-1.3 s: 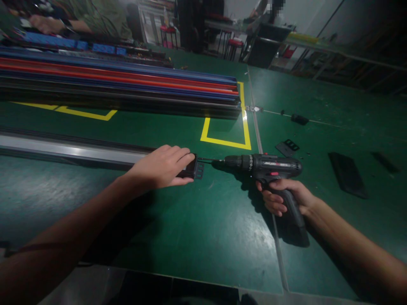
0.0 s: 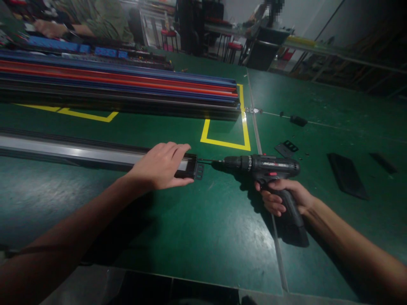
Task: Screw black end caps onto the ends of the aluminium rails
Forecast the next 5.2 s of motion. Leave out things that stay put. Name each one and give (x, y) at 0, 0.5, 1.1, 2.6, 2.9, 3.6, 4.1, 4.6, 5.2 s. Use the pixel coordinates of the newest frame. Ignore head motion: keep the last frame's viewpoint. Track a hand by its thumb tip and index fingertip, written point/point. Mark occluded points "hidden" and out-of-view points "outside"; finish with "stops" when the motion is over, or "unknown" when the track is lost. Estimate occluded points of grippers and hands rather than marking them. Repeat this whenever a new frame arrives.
left hand: (192, 178)/(188, 150) (193, 178)/(183, 157) stops

